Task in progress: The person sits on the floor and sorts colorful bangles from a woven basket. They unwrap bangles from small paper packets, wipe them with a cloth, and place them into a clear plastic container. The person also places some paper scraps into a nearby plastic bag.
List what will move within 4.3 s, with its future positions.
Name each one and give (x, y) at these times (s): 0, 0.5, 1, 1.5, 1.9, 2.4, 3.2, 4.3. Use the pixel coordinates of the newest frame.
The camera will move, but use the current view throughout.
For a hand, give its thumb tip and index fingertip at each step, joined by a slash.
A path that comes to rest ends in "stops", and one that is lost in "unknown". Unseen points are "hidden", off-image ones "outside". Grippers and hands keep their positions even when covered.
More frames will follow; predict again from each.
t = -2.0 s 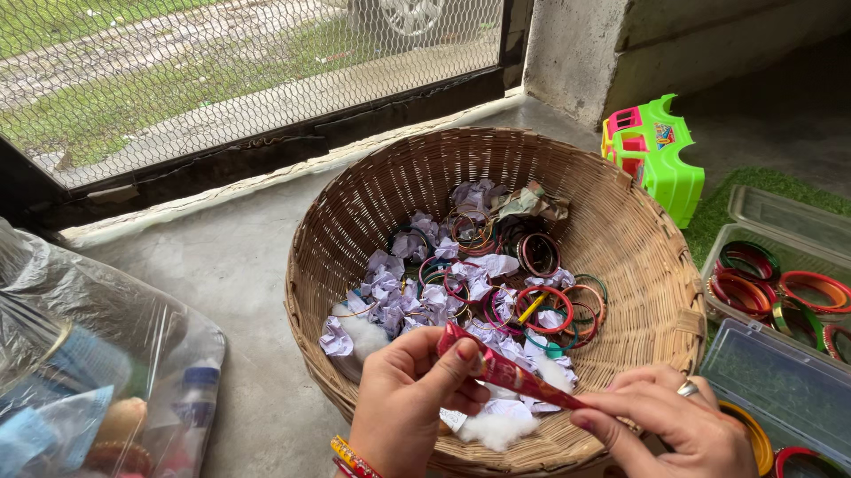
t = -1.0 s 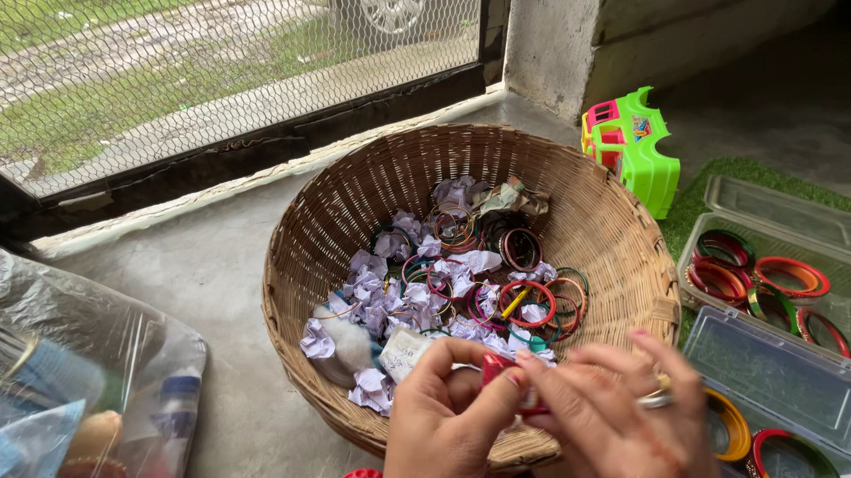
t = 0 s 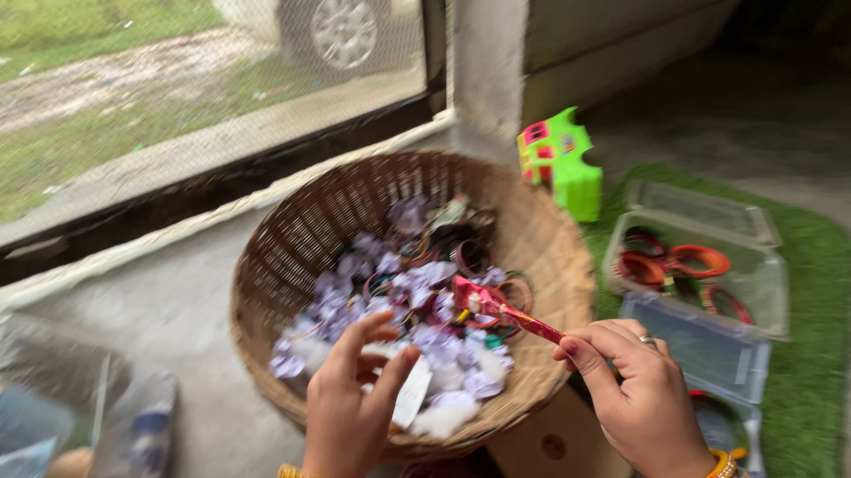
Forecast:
red henna cone: (503, 311) outside outside outside outside hidden hidden hidden
left hand: (412, 349)/(388, 314) (454, 367)/(440, 324) (534, 350)/(522, 308) (675, 376)/(677, 318) (533, 375)/(527, 322) (424, 390)/(418, 346) (443, 391)/(445, 337) (455, 222)/(440, 223)
right hand: (571, 343)/(566, 351) outside outside outside outside (580, 362)/(581, 303) (560, 338)/(559, 285) (550, 335)/(553, 288)

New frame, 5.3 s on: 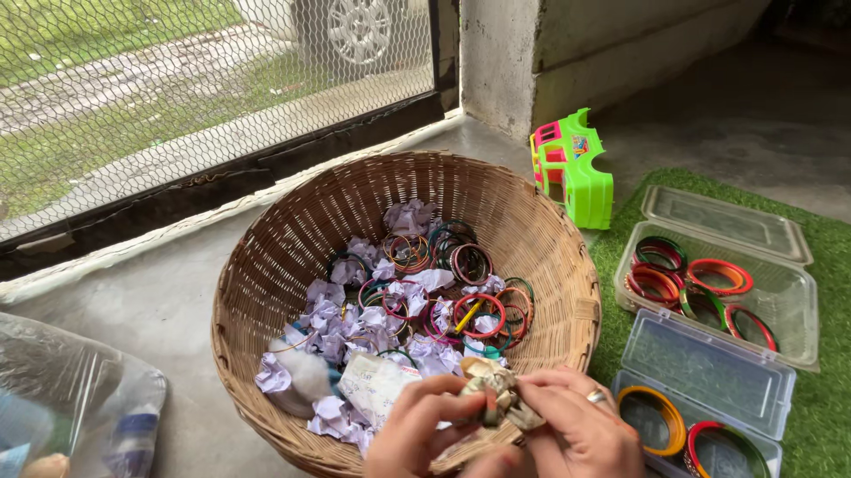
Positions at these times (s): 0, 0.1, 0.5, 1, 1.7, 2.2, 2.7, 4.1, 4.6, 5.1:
crumpled newspaper scrap: (496, 393) (494, 397) (470, 392) outside hidden hidden hidden hidden hidden hidden
white cotton wad: (304, 372) (304, 372) (304, 372) (304, 372) (304, 372) (304, 372) (304, 372) (307, 284) (173, 313) outside
left hand: (489, 443)/(475, 408) (517, 451)/(479, 411) (464, 427)/(440, 371) outside outside outside (199, 331)/(216, 293) (252, 321)/(267, 292) (134, 373)/(147, 318) outside
right hand: (532, 418)/(528, 384) (527, 423)/(522, 393) (515, 426)/(496, 391) (297, 464)/(265, 430) outside/(213, 451) (331, 441)/(297, 412) (537, 383)/(523, 350) (500, 387)/(489, 349) (467, 410)/(450, 371) outside

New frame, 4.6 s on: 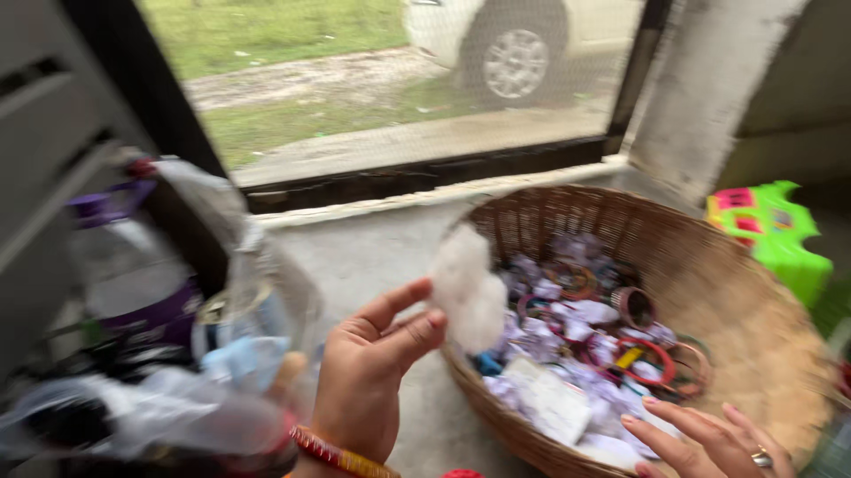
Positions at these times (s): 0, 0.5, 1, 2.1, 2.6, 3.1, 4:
white cotton wad: (467, 288) (143, 262) (233, 282) hidden hidden hidden hidden
white handwritten paper slip: (549, 401) (549, 401) (549, 401) (549, 401) (544, 417) (534, 417) (626, 420)
left hand: (434, 324)/(432, 286) (123, 292)/(111, 257) (211, 316)/(203, 300) (424, 301)/(431, 253) (514, 412)/(521, 411) (507, 428)/(506, 426) (630, 422)/(624, 376)
right hand: (639, 455)/(631, 411) (341, 429)/(315, 382) (322, 430)/(289, 386) (682, 439)/(688, 390) (690, 433)/(690, 393) (659, 432)/(655, 397) (649, 446)/(652, 417)

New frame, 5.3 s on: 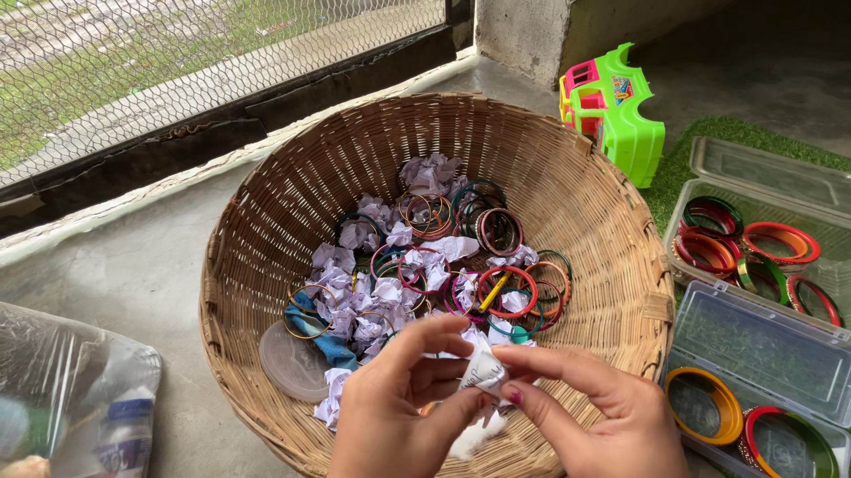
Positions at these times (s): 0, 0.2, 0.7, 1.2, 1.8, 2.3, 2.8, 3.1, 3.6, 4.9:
white handwritten paper slip: (483, 370) (479, 370) (465, 360) outside hidden hidden hidden hidden hidden hidden
thin green bangle: (416, 348) (416, 348) (416, 348) (416, 348) (416, 348) (416, 348) (416, 348) (416, 348) (416, 348) (434, 385)
left hand: (482, 394)/(471, 336) (476, 390)/(474, 340) (436, 394)/(464, 353) outside outside outside outside outside (324, 410)/(369, 364) (387, 400)/(384, 375)
right hand: (517, 393)/(505, 353) (509, 393)/(508, 364) (498, 398)/(500, 330) (366, 469)/(338, 420) outside outside outside outside (580, 444)/(572, 352) (491, 418)/(487, 377)

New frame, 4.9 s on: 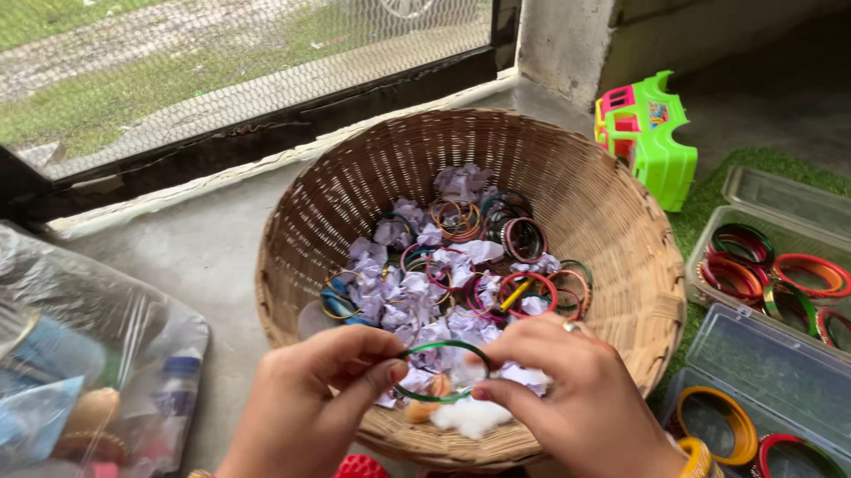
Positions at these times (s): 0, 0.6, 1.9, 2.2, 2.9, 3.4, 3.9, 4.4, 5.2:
thin green bangle: (441, 372) (470, 365) (530, 310) hidden hidden hidden (443, 359) (704, 201) outside
mauve cloth: hidden hidden (451, 426) (353, 360) (341, 384) (352, 391) (387, 402) (477, 352) (672, 326)
left hand: (396, 368)/(395, 347) (414, 369)/(413, 352) outside/(384, 409) (385, 428)/(396, 358) (329, 386)/(331, 339) (353, 395)/(346, 340) (369, 395)/(393, 347) (472, 358)/(464, 306) (645, 341)/(642, 306)
right hand: (486, 394)/(486, 358) (504, 384)/(504, 354) (541, 360)/(548, 342) (458, 429)/(420, 396) (421, 465)/(403, 406) (432, 407)/(415, 381) (441, 393)/(434, 380) (757, 268)/(764, 252) outside

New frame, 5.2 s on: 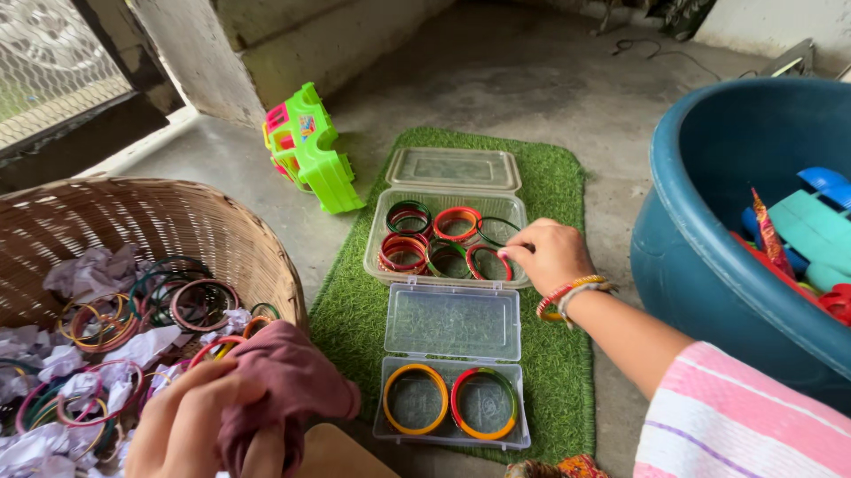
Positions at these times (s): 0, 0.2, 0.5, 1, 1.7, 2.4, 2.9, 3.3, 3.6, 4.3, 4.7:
thin green bangle: (500, 232) (487, 258) (488, 255) hidden hidden hidden hidden hidden hidden hidden hidden
mauve cloth: (286, 388) (285, 390) (289, 388) outside outside outside outside outside outside outside outside
red bangle: (219, 356) (219, 356) (219, 356) (219, 356) (209, 363) (222, 387) (85, 462) outside outside outside outside
left hand: (274, 414)/(246, 384) (280, 422)/(249, 405) (281, 423)/(268, 420) outside outside outside outside outside outside outside outside
right hand: (504, 252)/(510, 247) (487, 262)/(495, 259) (483, 261)/(495, 248) (402, 291)/(409, 260) (204, 409)/(180, 405) (178, 424)/(196, 414) outside outside outside outside outside

